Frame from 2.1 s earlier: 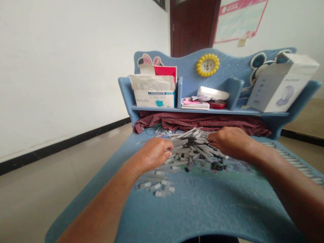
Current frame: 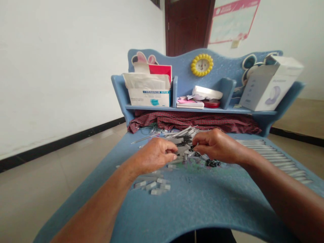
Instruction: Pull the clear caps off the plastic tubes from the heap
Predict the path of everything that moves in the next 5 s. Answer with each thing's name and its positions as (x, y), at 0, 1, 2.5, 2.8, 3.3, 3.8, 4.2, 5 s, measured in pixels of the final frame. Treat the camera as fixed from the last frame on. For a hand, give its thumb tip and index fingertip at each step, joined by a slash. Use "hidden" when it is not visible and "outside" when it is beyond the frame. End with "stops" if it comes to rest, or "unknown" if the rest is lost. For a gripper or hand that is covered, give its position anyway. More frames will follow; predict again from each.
translucent plastic pen tube: (181, 150) (183, 157) (182, 151) (182, 151) (183, 151) (183, 150) (178, 144) (172, 143)
left hand: (175, 158)/(177, 162) (174, 167)/(177, 173) (176, 160)/(179, 163) (176, 160)/(179, 164) (177, 160)/(178, 164) (178, 160)/(178, 161) (178, 151)/(176, 153) (178, 142)/(175, 144)
right hand: (196, 148)/(197, 152) (195, 158)/(198, 161) (189, 151)/(198, 158) (189, 150)/(198, 157) (189, 150)/(197, 156) (188, 151)/(198, 157) (204, 155)/(206, 159) (198, 154)/(196, 155)

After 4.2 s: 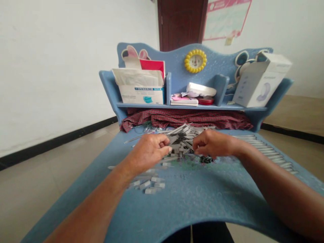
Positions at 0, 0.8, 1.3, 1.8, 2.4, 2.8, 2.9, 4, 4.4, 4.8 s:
translucent plastic pen tube: (171, 142) (165, 142) (166, 143) (162, 139) (156, 132) (156, 132) (157, 132) (161, 134) (161, 134) (159, 130)
clear pen cap: hidden hidden hidden (178, 149) (177, 146) (175, 145) (175, 145) (174, 144) (175, 143) (173, 144)
left hand: (172, 149)/(169, 151) (171, 140)/(168, 142) (172, 141)/(170, 143) (167, 133)/(165, 139) (157, 127)/(155, 130) (157, 128)/(156, 129) (158, 128)/(157, 130) (165, 131)/(161, 133) (163, 131)/(162, 133) (162, 125)/(159, 128)
right hand: (197, 153)/(199, 156) (192, 152)/(190, 152) (185, 152)/(184, 153) (178, 157)/(180, 152) (178, 151)/(181, 148) (174, 149)/(176, 144) (173, 149)/(175, 146) (175, 148)/(179, 150) (175, 146)/(180, 149) (171, 148)/(173, 147)

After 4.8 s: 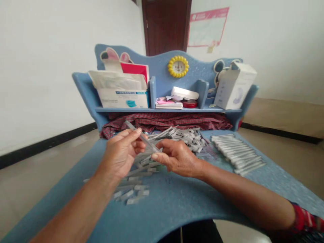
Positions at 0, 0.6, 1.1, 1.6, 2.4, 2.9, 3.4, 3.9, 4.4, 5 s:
translucent plastic pen tube: (142, 137) (154, 156) (222, 134) (221, 135) hidden hidden hidden hidden hidden hidden
clear pen cap: (156, 151) (149, 180) hidden hidden hidden hidden hidden hidden hidden hidden
translucent plastic pen tube: hidden hidden hidden hidden hidden hidden hidden (152, 141) (147, 137) (142, 137)
left hand: (145, 132)/(142, 135) (161, 148)/(155, 151) (166, 150)/(160, 161) (164, 153)/(159, 160) (144, 170)/(144, 174) (145, 167)/(144, 172) (150, 154)/(150, 159) (148, 154)/(149, 156) (141, 146)/(147, 142) (137, 145)/(144, 141)
right hand: (154, 155)/(156, 154) (156, 163)/(155, 164) (232, 134)/(228, 137) (233, 138)/(229, 142) (184, 163)/(186, 167) (192, 155)/(192, 159) (187, 159)/(188, 164) (186, 163)/(189, 169) (176, 169)/(179, 173) (171, 146)/(173, 146)

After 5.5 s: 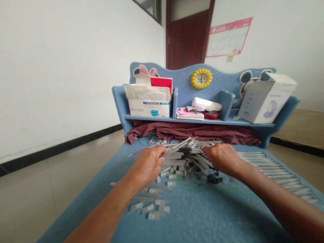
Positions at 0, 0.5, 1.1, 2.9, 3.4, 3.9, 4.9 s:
translucent plastic pen tube: (169, 148) (172, 154) (177, 158) hidden (193, 171) stops
left hand: (163, 159)/(167, 158) (165, 161)/(170, 160) (170, 167)/(174, 170) unknown
right hand: (210, 154)/(208, 156) (213, 152)/(217, 156) (218, 154)/(217, 159) (211, 167)/(211, 171) (210, 171)/(209, 174) (209, 169)/(207, 174) (207, 174)/(208, 171)

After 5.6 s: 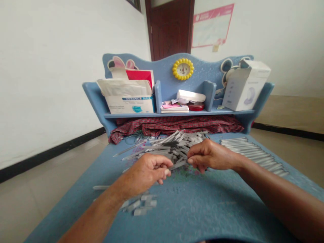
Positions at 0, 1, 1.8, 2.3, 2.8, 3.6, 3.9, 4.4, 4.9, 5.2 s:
translucent plastic pen tube: (177, 165) (176, 163) (176, 164) (174, 164) (173, 159) (152, 147) (142, 145) (142, 145) (146, 145) (147, 146)
clear pen cap: hidden hidden hidden hidden hidden hidden hidden (161, 168) (171, 157) (169, 157)
left hand: (172, 173)/(174, 170) (171, 171)/(174, 169) (172, 170)/(175, 169) (169, 170)/(175, 169) (166, 165)/(169, 166) (159, 152)/(155, 153) (148, 146)/(145, 149) (148, 145)/(146, 147) (149, 146)/(148, 146) (150, 147)/(149, 146)
right hand: (188, 165)/(195, 169) (186, 164)/(191, 164) (185, 162)/(195, 166) (182, 160)/(195, 167) (183, 153)/(195, 162) (172, 180)/(173, 184) (161, 184)/(159, 185) (169, 177)/(163, 175) (173, 163)/(178, 157) (169, 163)/(170, 157)

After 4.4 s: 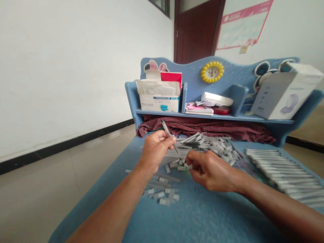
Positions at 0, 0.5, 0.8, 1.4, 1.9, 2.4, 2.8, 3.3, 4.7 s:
translucent plastic pen tube: (171, 138) (175, 139) (176, 140) (180, 142) (180, 143) (180, 141) (185, 156) (198, 155) (300, 193)
clear pen cap: (187, 163) (199, 154) (196, 153) (194, 154) (195, 154) (194, 154) (189, 176) (190, 173) (288, 196)
left hand: (177, 139)/(174, 141) (178, 140)/(176, 140) (179, 141)/(177, 140) (185, 142)/(183, 143) (187, 143)/(184, 144) (186, 139)/(183, 143) (191, 145)/(185, 155) (199, 149)/(193, 164) (199, 158)/(189, 167)
right hand: (194, 173)/(188, 169) (200, 159)/(204, 155) (197, 159)/(196, 153) (195, 157)/(197, 161) (196, 157)/(199, 162) (195, 157)/(195, 164) (199, 162)/(188, 155) (204, 160)/(200, 161) (320, 186)/(308, 187)

